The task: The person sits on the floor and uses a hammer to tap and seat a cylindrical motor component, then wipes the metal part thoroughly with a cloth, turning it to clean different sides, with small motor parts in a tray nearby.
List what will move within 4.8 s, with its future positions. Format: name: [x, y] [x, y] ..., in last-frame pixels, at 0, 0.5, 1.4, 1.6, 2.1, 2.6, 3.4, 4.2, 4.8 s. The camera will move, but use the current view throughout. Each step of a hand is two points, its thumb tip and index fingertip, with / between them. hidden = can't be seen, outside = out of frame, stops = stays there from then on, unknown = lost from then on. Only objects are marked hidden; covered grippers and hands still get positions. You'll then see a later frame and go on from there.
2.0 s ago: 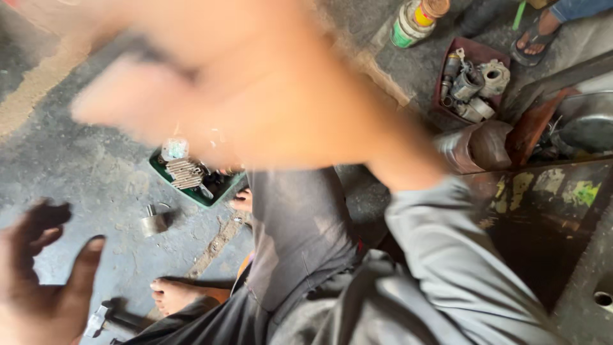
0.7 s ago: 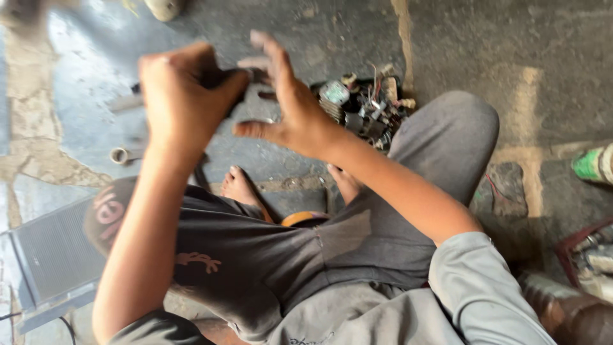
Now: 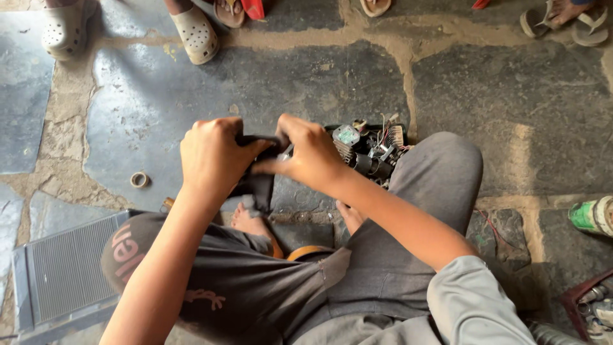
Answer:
cylindrical metal motor housing with two bolts: [289, 164] [289, 164] [289, 164] [289, 162] [299, 71] [388, 112] [385, 116] [366, 97] [318, 41]
grey cloth rag: [257, 168] [279, 158] [390, 124] [425, 127] [421, 111] [406, 141] [392, 140] [439, 107] [422, 111]
left hand: [268, 142]/[235, 144] [249, 127]/[211, 133] [272, 139]/[264, 131] [293, 164]/[286, 146] [271, 61]/[297, 72] [368, 125]/[368, 52] [373, 150]/[366, 67] [384, 130]/[372, 77] [291, 39]/[311, 44]
right hand: [260, 167]/[284, 141] [298, 141]/[278, 150] [410, 82]/[393, 73] [441, 98]/[424, 86] [435, 90]/[413, 76] [400, 109]/[355, 92] [390, 89]/[370, 83] [443, 54]/[434, 40] [416, 109]/[421, 61]

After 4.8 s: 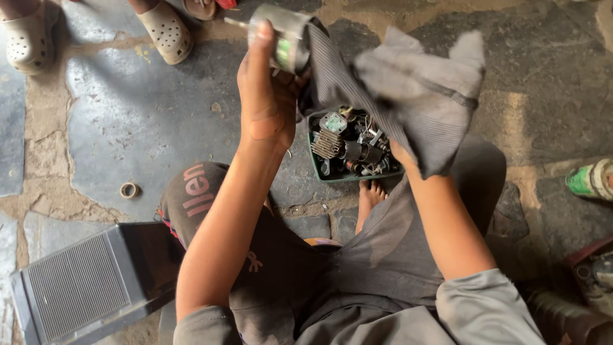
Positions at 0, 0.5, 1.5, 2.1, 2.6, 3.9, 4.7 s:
cylindrical metal motor housing with two bolts: [281, 38] [242, 29] [297, 36] [323, 105] [312, 151] [326, 155] [308, 165]
grey cloth rag: [407, 96] [421, 102] [333, 114] [353, 160] [345, 172] [367, 196] [357, 202]
left hand: [260, 32]/[285, 34] [200, 11]/[246, 5] [275, 26]/[301, 19] [325, 119]/[322, 75] [318, 132]/[316, 134] [327, 169]/[336, 131] [311, 147]/[319, 129]
right hand: [397, 98]/[399, 45] [456, 89]/[452, 46] [314, 98]/[326, 61] [325, 159]/[326, 122] [334, 181]/[329, 168] [352, 172]/[346, 153] [322, 204]/[314, 191]

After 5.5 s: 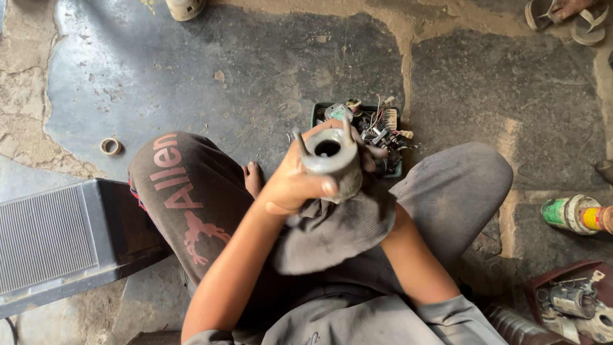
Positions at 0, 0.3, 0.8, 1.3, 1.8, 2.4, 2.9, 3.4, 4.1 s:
cylindrical metal motor housing with two bolts: [331, 163] [313, 125] [272, 95] [313, 114] [341, 127] [335, 98] [362, 111] [322, 99] [385, 141]
grey cloth rag: [335, 225] [342, 174] [377, 159] [345, 143] [348, 199] [350, 141] [369, 178] [380, 143] [412, 147]
left hand: [335, 190]/[359, 137] [313, 117]/[329, 103] [223, 79]/[283, 78] [282, 98]/[320, 99] [339, 127]/[356, 102] [354, 89]/[334, 77] [373, 125]/[378, 106] [364, 131]/[324, 77] [392, 173]/[385, 112]
right hand: [326, 184]/[325, 160] [321, 172]/[316, 148] [358, 156]/[366, 129] [317, 162]/[320, 152] [330, 211]/[321, 196] [331, 145]/[333, 135] [364, 157]/[355, 140] [365, 157]/[364, 130] [382, 162]/[389, 133]

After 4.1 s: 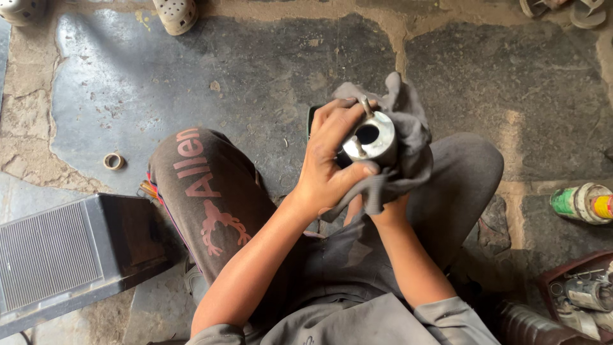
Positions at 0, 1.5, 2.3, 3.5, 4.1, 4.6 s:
cylindrical metal motor housing with two bolts: [369, 140] [274, 98] [322, 129] [316, 139] [312, 151] [340, 152]
grey cloth rag: [400, 144] [428, 137] [366, 160] [343, 193] [354, 171] [364, 147]
left hand: [377, 171]/[367, 110] [283, 111]/[276, 75] [343, 144]/[327, 108] [338, 170]/[318, 109] [337, 178]/[323, 127] [340, 178]/[352, 134]
right hand: [371, 161]/[378, 131] [445, 159]/[438, 145] [347, 192]/[360, 154] [308, 236]/[299, 206] [319, 202]/[315, 185] [365, 156]/[367, 141]

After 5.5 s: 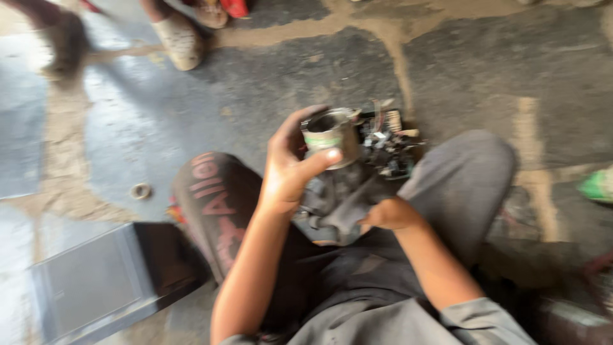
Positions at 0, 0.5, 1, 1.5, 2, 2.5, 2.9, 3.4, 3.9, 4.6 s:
cylindrical metal motor housing with two bolts: [330, 138] [332, 137] [285, 117] [332, 143] [339, 148] [332, 143] [331, 144] [333, 136] [321, 134] [240, 112]
grey cloth rag: [343, 201] [370, 199] [357, 181] [362, 183] [353, 197] [359, 180] [357, 186] [345, 192] [345, 177] [350, 168]
left hand: [339, 155]/[325, 108] [326, 151]/[318, 107] [272, 123]/[286, 99] [341, 157]/[322, 117] [339, 166]/[333, 119] [344, 159]/[324, 119] [335, 157]/[321, 119] [330, 165]/[320, 110] [330, 154]/[312, 113] [238, 129]/[239, 103]
right hand: [335, 218]/[333, 174] [347, 206]/[350, 176] [334, 197]/[334, 186] [332, 195]/[331, 176] [331, 202]/[331, 178] [330, 191]/[330, 162] [333, 201]/[329, 172] [342, 207]/[330, 157] [318, 196]/[318, 160] [337, 186]/[340, 163]

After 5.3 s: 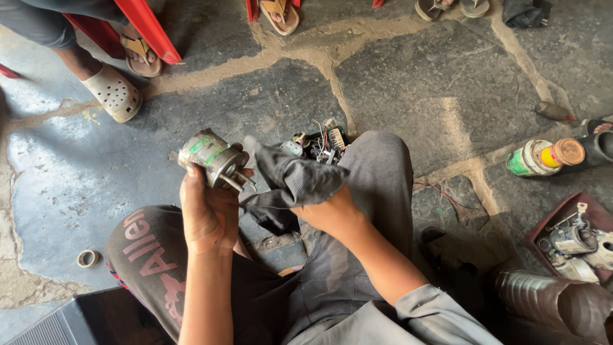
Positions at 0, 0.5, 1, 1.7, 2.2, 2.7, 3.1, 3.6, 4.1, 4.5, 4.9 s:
cylindrical metal motor housing with two bolts: [211, 158] [202, 161] [219, 160] [240, 161] [252, 161] [247, 160] [243, 164] [252, 173] [248, 165] [267, 166] [260, 161]
grey cloth rag: [287, 182] [279, 209] [276, 210] [292, 206] [283, 211] [291, 206] [285, 198] [292, 227] [288, 210] [294, 217] [304, 205]
left hand: [188, 168]/[210, 140] [180, 176]/[196, 145] [203, 178]/[220, 150] [230, 179]/[240, 146] [247, 196]/[235, 136] [247, 175]/[218, 143] [242, 168]/[216, 137] [246, 199]/[242, 146] [243, 163]/[233, 154] [252, 183]/[256, 146] [253, 175]/[248, 142]
right hand: [278, 190]/[288, 181] [269, 238]/[265, 228] [270, 239]/[256, 224] [250, 238]/[245, 185] [310, 173]/[282, 171] [278, 212]/[276, 205] [287, 192]/[274, 191] [307, 196]/[283, 189] [269, 225]/[281, 224] [317, 189]/[290, 178] [300, 228]/[278, 200]

